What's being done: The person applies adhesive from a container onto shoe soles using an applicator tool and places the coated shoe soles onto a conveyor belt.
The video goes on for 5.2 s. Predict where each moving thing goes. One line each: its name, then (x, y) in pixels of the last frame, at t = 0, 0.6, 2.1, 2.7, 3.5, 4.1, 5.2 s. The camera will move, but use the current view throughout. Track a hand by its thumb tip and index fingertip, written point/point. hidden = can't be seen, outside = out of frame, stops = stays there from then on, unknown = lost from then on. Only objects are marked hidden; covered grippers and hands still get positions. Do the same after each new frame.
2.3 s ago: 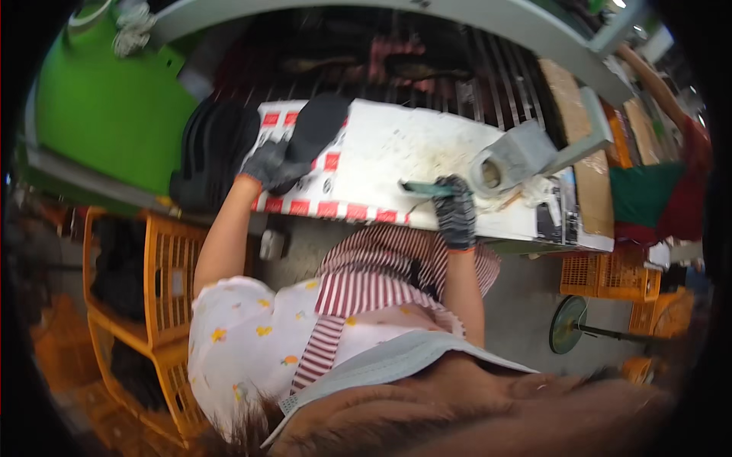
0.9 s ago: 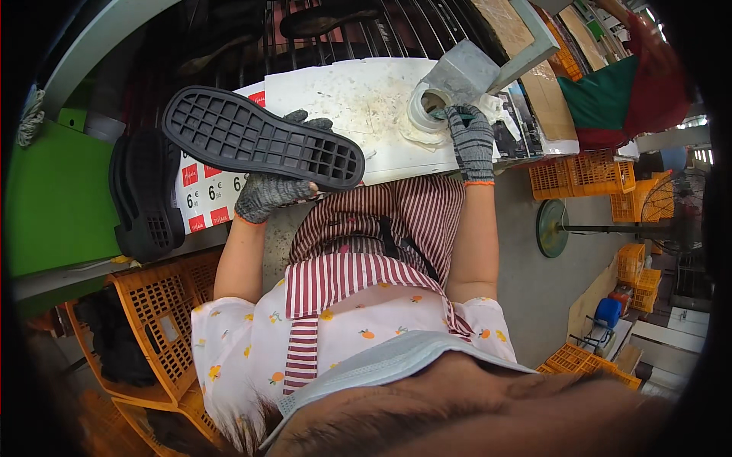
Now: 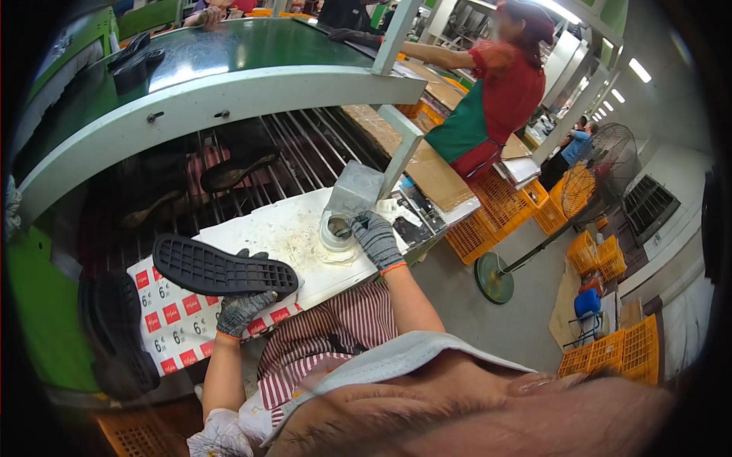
black shoe sole: (225, 270) (218, 287) (221, 300) (242, 292) (260, 301) (262, 310) hidden
green applicator brush: (350, 230) (344, 229) (349, 229) (359, 238) (308, 288) (328, 269) (310, 292)
left hand: (277, 299)/(250, 253) (274, 295)/(244, 255) (268, 288)/(237, 249) (297, 278)/(278, 243) (309, 280)/(295, 249) (302, 285)/(290, 255) unknown
right hand: (350, 223)/(355, 223) (346, 222)/(350, 224) (351, 222)/(355, 224) (374, 237)/(371, 233) (318, 296)/(315, 285) (334, 277)/(337, 264) (318, 299)/(319, 290)

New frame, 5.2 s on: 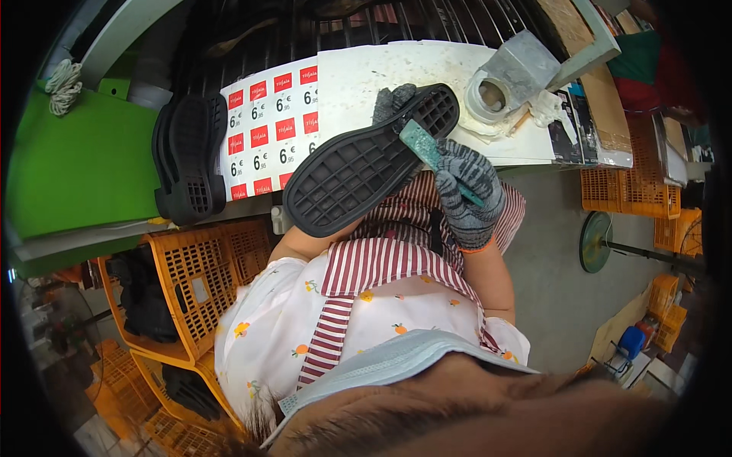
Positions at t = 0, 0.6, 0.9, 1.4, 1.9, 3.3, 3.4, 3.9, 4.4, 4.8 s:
green applicator brush: (436, 159) (367, 191) (413, 161) (397, 179) (394, 183) (406, 184) (412, 184) (419, 182) (422, 178) (427, 172)
right hand: (441, 171)/(448, 161) (370, 209)/(371, 188) (415, 177)/(421, 164) (396, 194)/(400, 180) (402, 195)/(402, 181) (427, 199)/(421, 185) (433, 196)/(425, 182) (441, 196)/(430, 180) (452, 185)/(435, 168) (456, 171)/(436, 155)

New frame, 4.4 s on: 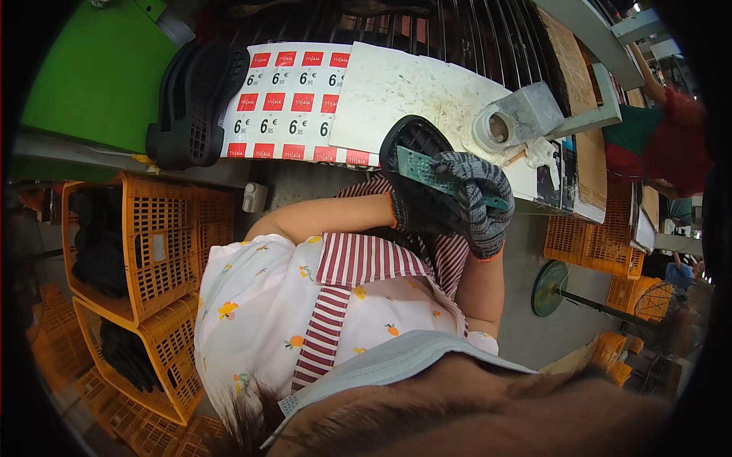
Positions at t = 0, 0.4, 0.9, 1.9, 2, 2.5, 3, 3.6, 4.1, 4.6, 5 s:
black shoe sole: (427, 175) (428, 178) (432, 175) (404, 124) (410, 130) (427, 154) (434, 163) (430, 157) (431, 133) (430, 123) (431, 131)
green applicator brush: (441, 175) (445, 172) (457, 181) (520, 149) (521, 148) (492, 154) (515, 149) (483, 155) (459, 166) (453, 175) (458, 161)
left hand: (455, 223)/(477, 202) (454, 231)/(474, 218) (446, 235)/(471, 211) (373, 128)/(403, 131) (374, 130)/(403, 137) (384, 145)/(413, 155) (395, 156)/(419, 163) (392, 150)/(416, 156) (397, 129)/(422, 137) (403, 107)/(429, 113) (416, 108)/(443, 119)
right hand: (467, 187)/(456, 168) (472, 176)/(456, 159) (486, 177)/(471, 163) (542, 150)/(536, 146) (546, 155)/(536, 148) (510, 160)/(505, 144) (524, 156)/(525, 144) (499, 159)/(497, 145) (472, 168)/(467, 153) (468, 177)/(461, 159) (488, 156)/(473, 138)

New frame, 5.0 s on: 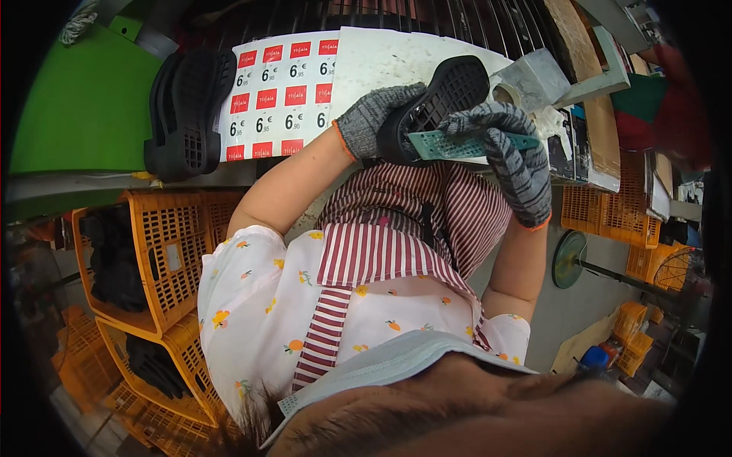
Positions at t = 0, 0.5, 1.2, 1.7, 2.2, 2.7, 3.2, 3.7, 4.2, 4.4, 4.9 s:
black shoe sole: (432, 111) (401, 141) (427, 143) (426, 126) (436, 140) (434, 148) (424, 135) (423, 133) (423, 132) (422, 127) (410, 103)
green applicator brush: (463, 143) (432, 142) (502, 128) (459, 150) (494, 134) (532, 134) (534, 138) (502, 129) (488, 127) (475, 137) (445, 177)
left hand: (414, 88)/(444, 97) (403, 118)/(423, 118) (381, 121)/(404, 126) (397, 120)/(418, 125) (401, 137)/(423, 133) (392, 130)/(421, 129) (394, 128)/(418, 122) unknown
right hand: (495, 135)/(478, 116) (451, 119)/(429, 107) (521, 123)/(510, 111) (490, 154)/(484, 133) (511, 136)/(510, 125) (538, 138)/(542, 130) (541, 140)/(545, 132) (505, 128)/(508, 120) (500, 122)/(498, 112) (486, 130)/(480, 119) (452, 174)/(448, 163)

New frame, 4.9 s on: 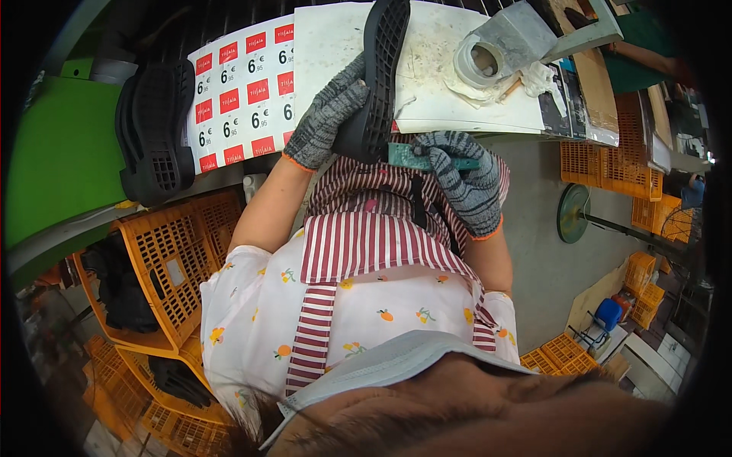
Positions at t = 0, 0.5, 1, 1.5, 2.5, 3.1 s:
green applicator brush: (427, 158) (429, 109) (399, 150) (476, 104) (506, 74) (405, 113)
left hand: (365, 87)/(369, 63) (346, 91)/(384, 86) (339, 90)/(367, 82) (363, 102)/(376, 92) (335, 93)/(368, 87) (334, 91)/(365, 82)
right hand: (433, 153)/(428, 141) (449, 111)/(442, 95) (411, 149)/(402, 130) (511, 116)/(503, 91) (528, 83)/(522, 70) (424, 130)/(415, 119)

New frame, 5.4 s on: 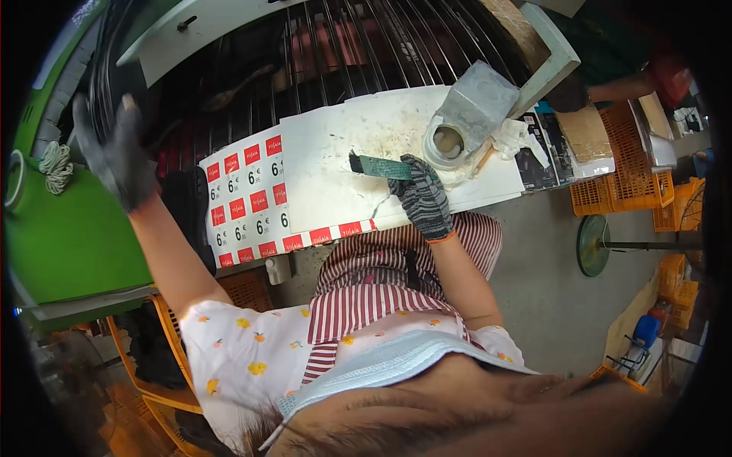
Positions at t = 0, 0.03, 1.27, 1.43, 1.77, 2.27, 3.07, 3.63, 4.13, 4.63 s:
green applicator brush: (385, 168) (385, 168) (387, 173) (388, 170) (381, 172) (393, 149) (413, 139) (408, 145) (395, 158) (469, 187)
black shoe sole: hidden hidden hidden hidden hidden hidden hidden (160, 359) (105, 373) (299, 160)
left hand: (145, 115)/(107, 101) (137, 85)/(107, 73) (137, 17)/(120, 31) (132, 18)/(121, 30) (106, 34)/(78, 48) (154, 293)/(134, 299) (180, 348)/(179, 352) (176, 361)/(180, 368) (116, 363)/(106, 358) (278, 148)/(291, 146)
right hand: (400, 178)/(405, 160) (399, 177)/(405, 159) (403, 177)/(401, 166) (403, 176)/(403, 163) (393, 176)/(396, 160) (411, 155)/(407, 140) (435, 150)/(419, 140) (431, 149)/(423, 139) (418, 164)/(411, 150) (483, 200)/(486, 184)

